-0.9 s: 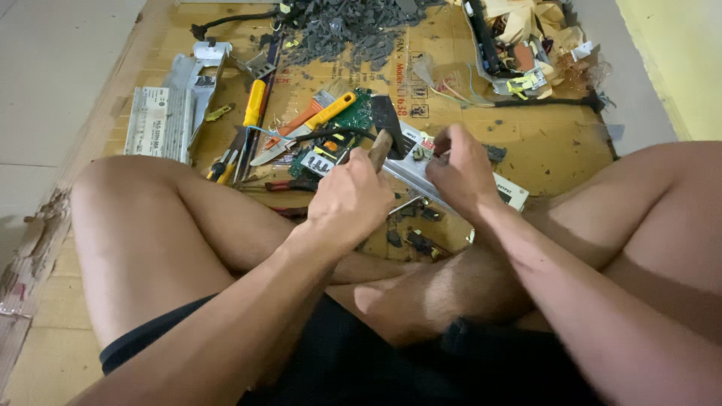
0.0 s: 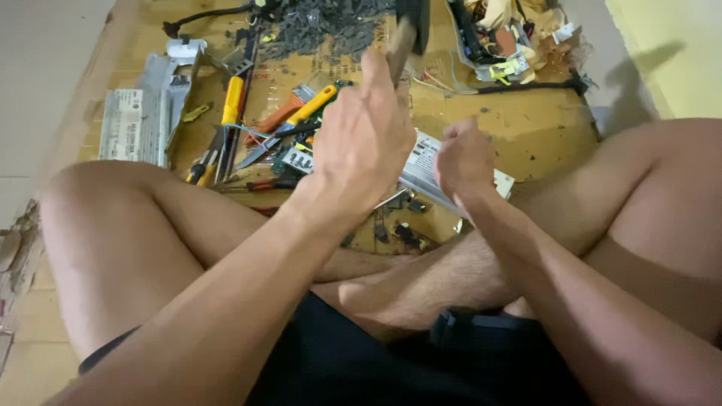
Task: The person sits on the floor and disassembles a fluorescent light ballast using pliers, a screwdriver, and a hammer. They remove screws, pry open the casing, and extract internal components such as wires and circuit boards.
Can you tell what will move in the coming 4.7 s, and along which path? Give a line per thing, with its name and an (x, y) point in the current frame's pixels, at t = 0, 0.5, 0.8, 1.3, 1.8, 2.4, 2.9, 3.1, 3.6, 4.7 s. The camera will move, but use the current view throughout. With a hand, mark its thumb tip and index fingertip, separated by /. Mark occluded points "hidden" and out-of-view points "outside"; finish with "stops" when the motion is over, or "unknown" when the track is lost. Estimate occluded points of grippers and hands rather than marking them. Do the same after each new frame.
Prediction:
wooden-handled hammer: (403, 41) (409, 114) (409, 57) (338, 111) (352, 136) stops
small yellow-taped electronic component: hidden hidden hidden (408, 155) (391, 171) (389, 167) (388, 163) (387, 165) (386, 167) (381, 167)
left hand: (383, 96)/(378, 85) (400, 132)/(386, 126) (402, 107)/(381, 89) (346, 144)/(320, 139) (385, 169)/(394, 162) (381, 167)/(382, 160) (382, 163)/(383, 151) (385, 175)/(384, 158) (385, 173)/(391, 166) (378, 173)/(380, 164)
right hand: (459, 146)/(444, 156) (450, 147)/(445, 138) (454, 155)/(441, 149) (395, 159)/(410, 151) (380, 184)/(388, 162) (380, 177)/(382, 170) (393, 167)/(388, 161) (389, 168)/(385, 159) (385, 164)/(386, 173) (387, 167)/(390, 176)

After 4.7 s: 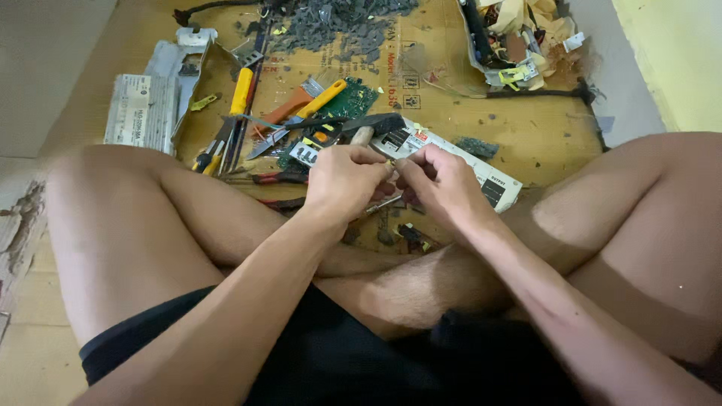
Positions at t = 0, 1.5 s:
small yellow-taped electronic component: (390, 165) (401, 176)
right hand: (397, 165)/(399, 174) (411, 169)/(402, 187)

